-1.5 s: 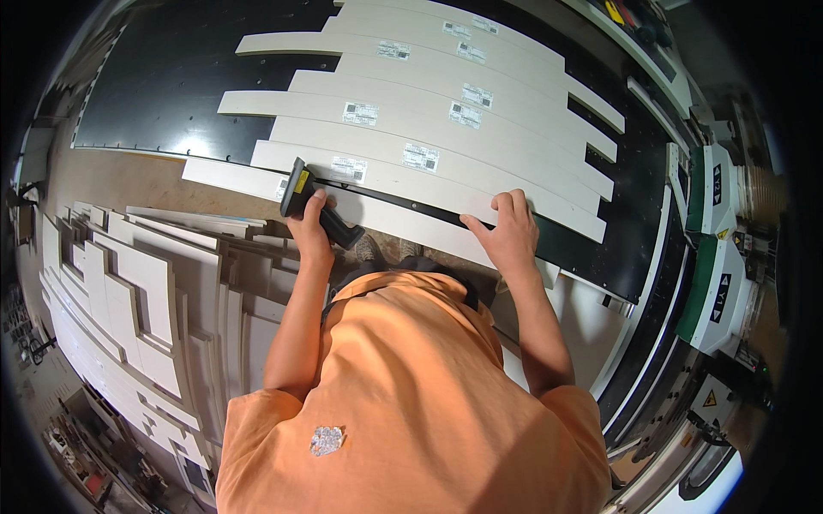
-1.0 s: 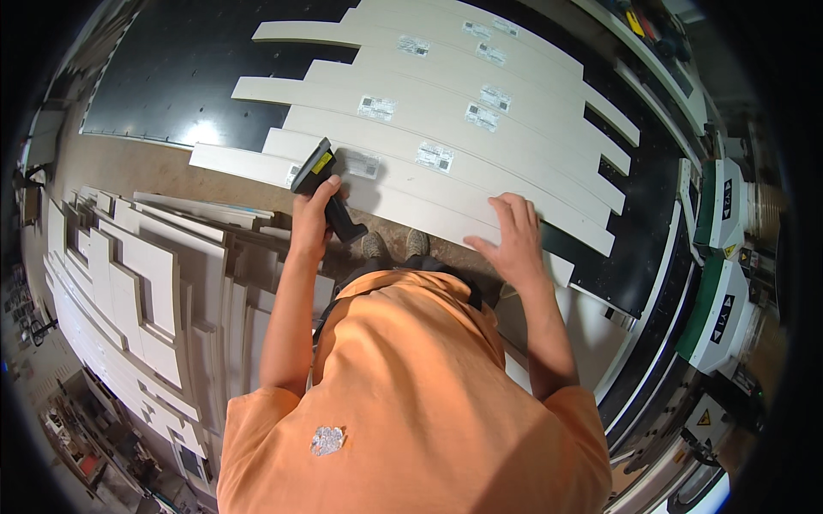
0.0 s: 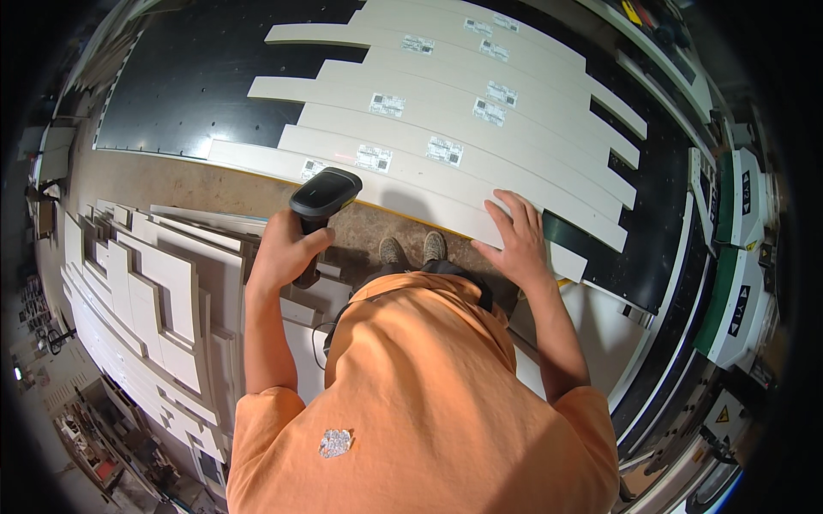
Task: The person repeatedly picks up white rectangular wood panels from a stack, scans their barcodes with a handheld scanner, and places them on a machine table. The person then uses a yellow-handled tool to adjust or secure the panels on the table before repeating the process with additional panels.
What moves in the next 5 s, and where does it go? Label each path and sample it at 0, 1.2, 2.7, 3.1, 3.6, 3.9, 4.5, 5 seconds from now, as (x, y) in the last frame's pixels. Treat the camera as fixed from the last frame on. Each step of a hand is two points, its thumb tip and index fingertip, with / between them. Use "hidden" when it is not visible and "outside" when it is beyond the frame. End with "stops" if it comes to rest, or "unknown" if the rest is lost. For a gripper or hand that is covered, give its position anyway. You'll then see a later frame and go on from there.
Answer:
black handheld barcode scanner: (319, 208) (279, 233) (411, 155) (442, 72) (492, 11) (490, 15) (480, 13) (477, 11)
yellow air blow gun: hidden hidden (543, 280) (597, 319) (504, 297) (554, 298) (567, 387) (556, 406)
narrow white panel with label near one end: (392, 195) hidden (442, 210) stops
left hand: (326, 231)/(318, 234) (287, 257)/(276, 257) (414, 178)/(411, 174) (452, 79)/(444, 86) (503, 12)/(492, 22) (498, 14)/(488, 23) (493, 8)/(491, 17) (492, 7)/(490, 15)

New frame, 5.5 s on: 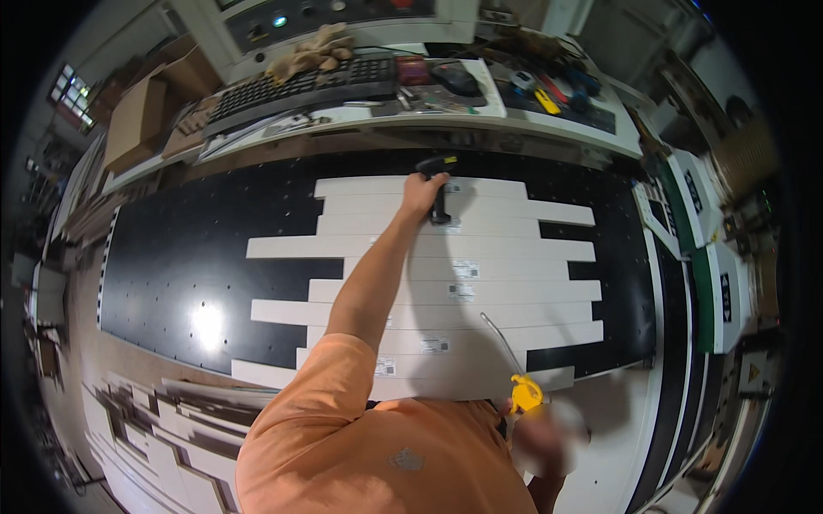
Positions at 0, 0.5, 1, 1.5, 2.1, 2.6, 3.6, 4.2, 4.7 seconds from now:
black handheld barcode scanner: (436, 177) (438, 179) (425, 177) (419, 178) (417, 177) (421, 175) (431, 178) (427, 179) (397, 187)
yellow air blow gun: (525, 394) (517, 391) (593, 364) (605, 369) (590, 399) (603, 385) (532, 396) (634, 377) hidden
left hand: (445, 176)/(440, 186) (449, 178)/(442, 184) (433, 173)/(428, 181) (429, 170)/(426, 175) (426, 169)/(422, 176) (427, 168)/(423, 175) (441, 177)/(440, 183) (435, 174)/(433, 181) (404, 179)/(406, 182)
right hand: (527, 418)/(512, 413) (521, 413)/(507, 410) (588, 377)/(574, 371) (596, 377)/(587, 382) (580, 404)/(566, 408) (593, 391)/(583, 394) (540, 415)/(525, 414) (628, 376)/(617, 381) (559, 372)/(561, 371)

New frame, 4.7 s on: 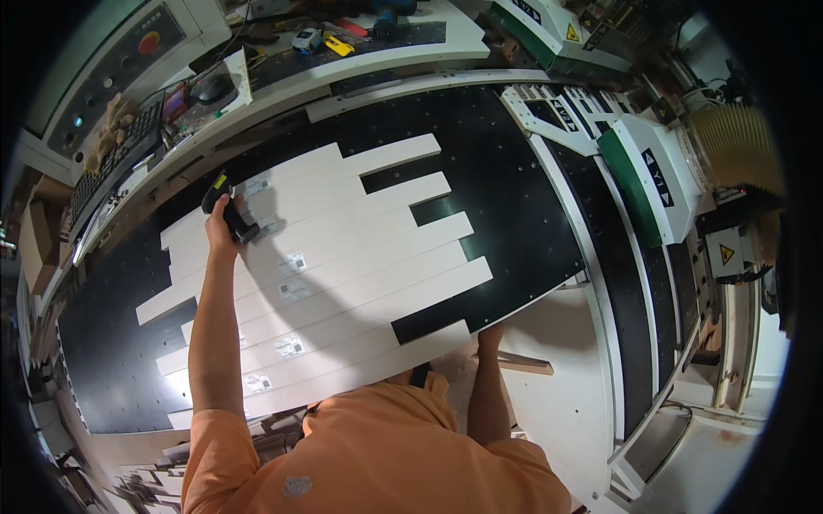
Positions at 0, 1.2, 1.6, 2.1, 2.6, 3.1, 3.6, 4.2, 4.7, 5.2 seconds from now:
black handheld barcode scanner: (225, 206) (250, 255) (261, 265) (242, 320) (238, 324) (231, 325) (226, 332) (226, 332) (226, 401) outside
long white strip with drilled holes: (444, 81) (276, 123) (280, 204) (296, 281) (329, 274) (336, 275) (336, 280) (338, 281) (228, 412) outside
short white labelled panel: (244, 190) (244, 190) (244, 190) (245, 191) (322, 144) (395, 96) (441, 82) (443, 84) hidden hidden
left hand: (226, 196)/(234, 196) (249, 247)/(260, 247) (266, 260)/(275, 261) (242, 313)/(251, 313) (242, 319)/(252, 317) (236, 319)/(248, 317) (231, 331)/(243, 324) (231, 327)/(241, 322) (226, 401)/(234, 388) outside
right hand: (487, 313)/(491, 311) (305, 134)/(297, 123) (326, 230)/(317, 205) (269, 182)/(271, 152) (361, 141)/(353, 129) (391, 108)/(401, 107) (447, 97)/(451, 97) (452, 102)/(455, 101) (441, 222)/(409, 177) (400, 473)/(374, 498)

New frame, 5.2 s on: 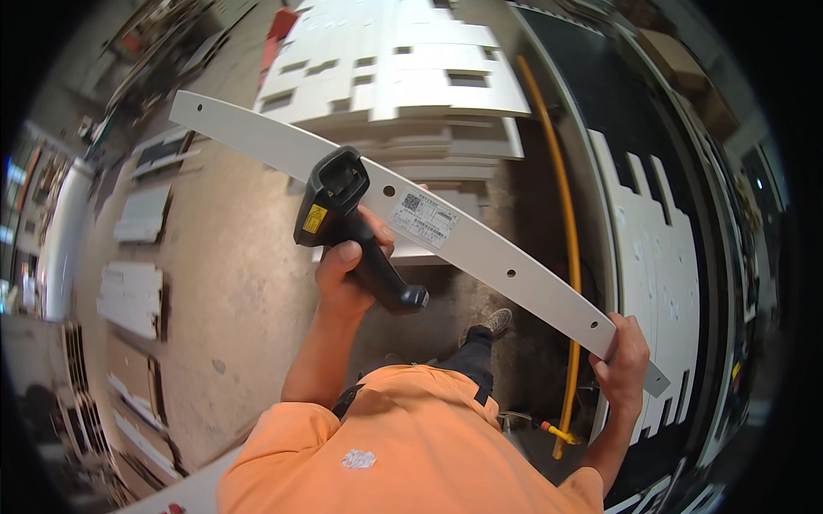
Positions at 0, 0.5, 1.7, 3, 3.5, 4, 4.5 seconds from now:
black handheld barcode scanner: (345, 218) (150, 349) (133, 280) (103, 221) (106, 221) (108, 216) (118, 223)
long white strip with drilled holes: (431, 225) (262, 298) (177, 269) (157, 206) (142, 222) stops
left hand: (345, 244)/(375, 231) (155, 352)/(164, 339) (132, 278)/(139, 279) (103, 218)/(107, 220) (107, 215)/(109, 215) (108, 209)/(112, 210) (117, 217)/(121, 217)
right hand: (598, 351)/(609, 321) (313, 294)/(288, 269) (157, 266)/(162, 252) (141, 196)/(144, 190) (131, 207)/(132, 205) (153, 210)/(157, 208) (156, 221)/(160, 219)

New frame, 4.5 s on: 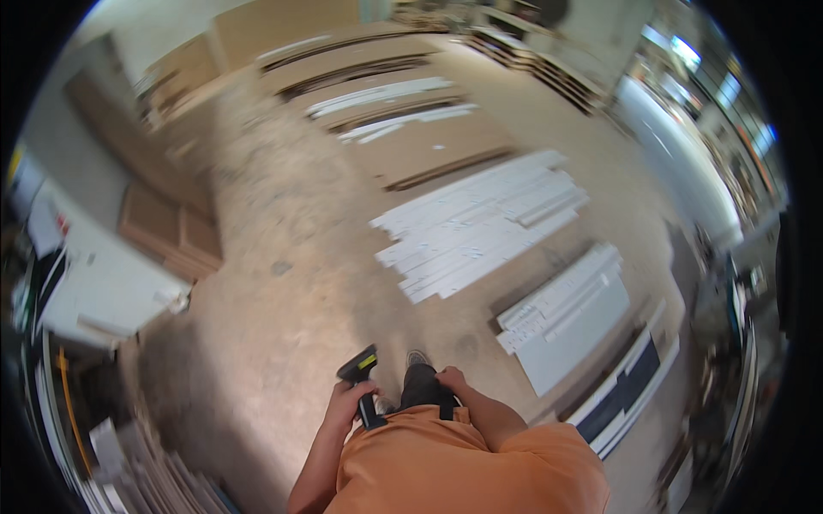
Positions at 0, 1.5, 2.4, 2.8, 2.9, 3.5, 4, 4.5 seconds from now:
black handheld barcode scanner: (360, 373) (109, 494) (105, 490) (98, 477) (99, 479) (101, 484) (90, 473) (82, 471)
pair of long white panels: hidden hidden hidden hidden hidden hidden (93, 509) (62, 428)
left hand: (371, 383)/(373, 385) (106, 490)/(107, 487) (96, 481)/(104, 485) (89, 467)/(97, 474) (90, 469)/(99, 476) (93, 476)/(101, 481) (83, 464)/(92, 470) (81, 470)/(82, 466)
right hand: (436, 377)/(441, 379) (111, 504)/(97, 503) outside stops

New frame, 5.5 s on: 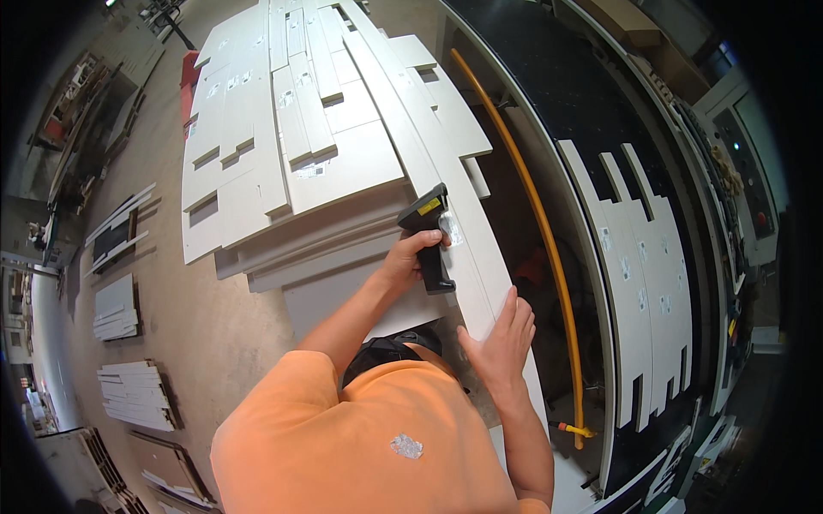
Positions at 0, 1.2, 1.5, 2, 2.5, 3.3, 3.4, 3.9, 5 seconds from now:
black handheld barcode scanner: (428, 225) (512, 289) (552, 319) (657, 337) (679, 260) (683, 279) (683, 280) (682, 268) (676, 271)
yellow air blow gun: (577, 432) (577, 432) (577, 432) (576, 432) (635, 474) (691, 367) (698, 363) (666, 403) (666, 440)
pair of long white panels: (450, 212) (397, 135) (397, 135) (397, 135) hidden hidden hidden hidden hidden
left hand: (435, 237)/(443, 240) (514, 327)/(531, 296) (560, 353)/(557, 348) (659, 354)/(646, 349) (683, 270)/(671, 271) (684, 287)/(677, 285) (684, 288)/(676, 285) (684, 279)/(679, 276) (678, 279)/(670, 277)
right hand: (467, 330)/(514, 291) (499, 257)/(507, 237) (524, 392)/(531, 393) (558, 419)/(553, 420) (583, 480)/(581, 473) (653, 406)/(636, 402) (668, 403)/(647, 402) (620, 427)/(601, 428) (619, 456)/(610, 440)

